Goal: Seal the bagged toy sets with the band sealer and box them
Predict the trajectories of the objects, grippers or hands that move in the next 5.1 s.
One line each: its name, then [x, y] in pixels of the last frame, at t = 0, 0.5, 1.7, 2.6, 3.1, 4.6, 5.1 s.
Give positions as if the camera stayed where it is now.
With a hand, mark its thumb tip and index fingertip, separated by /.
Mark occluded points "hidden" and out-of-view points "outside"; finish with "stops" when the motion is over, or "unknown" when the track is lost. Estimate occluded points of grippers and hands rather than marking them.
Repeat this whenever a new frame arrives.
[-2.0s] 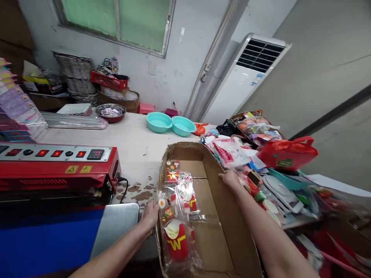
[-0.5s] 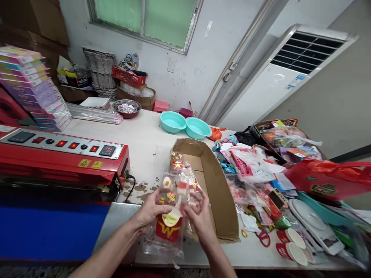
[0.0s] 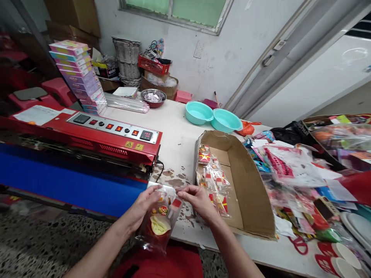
bagged toy food set: [161, 218] [155, 217] [80, 186] hidden hidden hidden hidden
bagged toy food set: [211, 199] [211, 199] [209, 195] [170, 207] [155, 212] [147, 212] [135, 204]
left hand: [162, 194]/[165, 188] [155, 174]/[154, 181] [115, 178]/[113, 175] [175, 198]/[176, 186] [161, 177]/[160, 176] [151, 173]/[148, 175] [136, 177]/[132, 175]
right hand: [177, 193]/[179, 196] [167, 184]/[169, 184] [203, 187]/[210, 189] [190, 181]/[198, 171] [169, 181]/[171, 184] [160, 179]/[164, 177] [154, 169]/[158, 169]

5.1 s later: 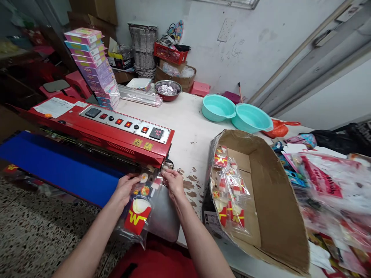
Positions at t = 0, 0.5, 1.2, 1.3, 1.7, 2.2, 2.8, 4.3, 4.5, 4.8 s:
bagged toy food set: [140, 207] [96, 184] hidden hidden hidden hidden hidden hidden hidden hidden
bagged toy food set: [222, 205] [224, 205] [258, 204] [271, 206] [208, 217] [170, 219] [159, 221] hidden [98, 181] hidden
bagged toy food set: hidden hidden hidden hidden hidden [227, 205] [227, 205] [227, 205] [227, 205] [241, 201]
left hand: [143, 177]/[139, 175] [129, 174]/[122, 171] [191, 194]/[188, 187] [211, 199]/[204, 182] [212, 219]/[211, 199] [173, 219]/[176, 201] [158, 197]/[161, 186] unknown
right hand: [163, 171]/[167, 171] [223, 191]/[232, 189] [274, 205]/[275, 202] [289, 208]/[288, 203] [227, 201]/[251, 181] [191, 191]/[196, 188] [180, 193]/[186, 193] [212, 177]/[223, 173] [221, 197]/[231, 192] [236, 198]/[243, 201]

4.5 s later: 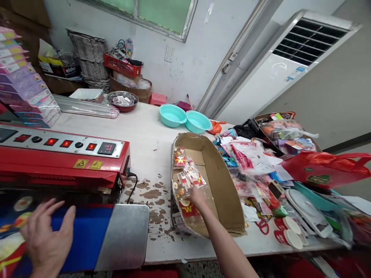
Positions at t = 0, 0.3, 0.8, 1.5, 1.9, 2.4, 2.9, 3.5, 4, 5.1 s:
bagged toy food set: [187, 201] [194, 193] [152, 214] [82, 261] [91, 255] [80, 251] hidden hidden outside hidden
bagged toy food set: [189, 202] [189, 202] [189, 202] [189, 202] [189, 202] [189, 202] [189, 202] [206, 185] [141, 228] [99, 247]
right hand: [183, 195]/[190, 188] [192, 192]/[198, 192] [169, 203]/[179, 182] [124, 206]/[128, 204] [125, 201]/[128, 199] [119, 191]/[126, 188] [179, 179]/[186, 174] [207, 184]/[213, 184] [162, 197]/[173, 176] [119, 193]/[128, 190]

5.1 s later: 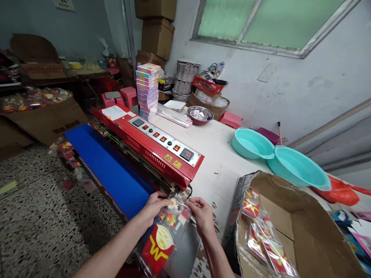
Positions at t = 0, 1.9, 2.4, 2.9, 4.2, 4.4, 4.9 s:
bagged toy food set: [275, 251] [280, 245] outside outside [178, 253] [169, 242] hidden
right hand: [184, 198]/[189, 200] [263, 246]/[287, 242] [300, 269]/outside [245, 246]/[269, 227] [190, 210]/[194, 206] [186, 200]/[191, 198] [246, 207]/[255, 207]

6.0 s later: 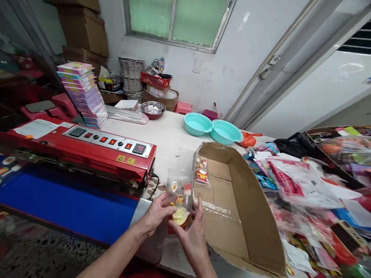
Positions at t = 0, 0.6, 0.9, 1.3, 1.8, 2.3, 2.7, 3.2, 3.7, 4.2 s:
bagged toy food set: [179, 207] [130, 241] [128, 243] [125, 239] [117, 224] [93, 192] [68, 182] [25, 164] [25, 164] hidden
bagged toy food set: [202, 171] [202, 171] [202, 171] [202, 171] [202, 171] [201, 165] [211, 163] [174, 205] [141, 234] [127, 239]
left hand: [179, 208]/[179, 193] [139, 203]/[143, 199] [139, 204]/[140, 198] [141, 190]/[138, 194] [129, 192]/[126, 191] [101, 185]/[89, 182] [146, 205]/[142, 202] [172, 205]/[173, 191] [138, 196]/[143, 195] [134, 187]/[135, 193]
right hand: [176, 214]/[202, 194] [150, 201]/[152, 202] [147, 201]/[149, 202] [147, 199]/[150, 198] [142, 185]/[149, 185] [198, 170]/[210, 167] [205, 177]/[221, 168] [180, 200]/[202, 180] [152, 198]/[154, 200] [143, 200]/[147, 200]

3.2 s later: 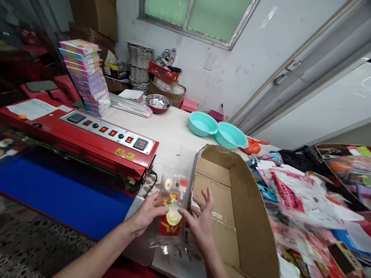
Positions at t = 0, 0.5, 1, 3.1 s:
bagged toy food set: [173, 210] [135, 236] [119, 239] outside
left hand: [171, 210]/[173, 194] [135, 196]/[140, 194] [132, 184]/[131, 190] unknown
right hand: [180, 205]/[205, 186] [149, 199]/[151, 201] [140, 200]/[144, 200] unknown

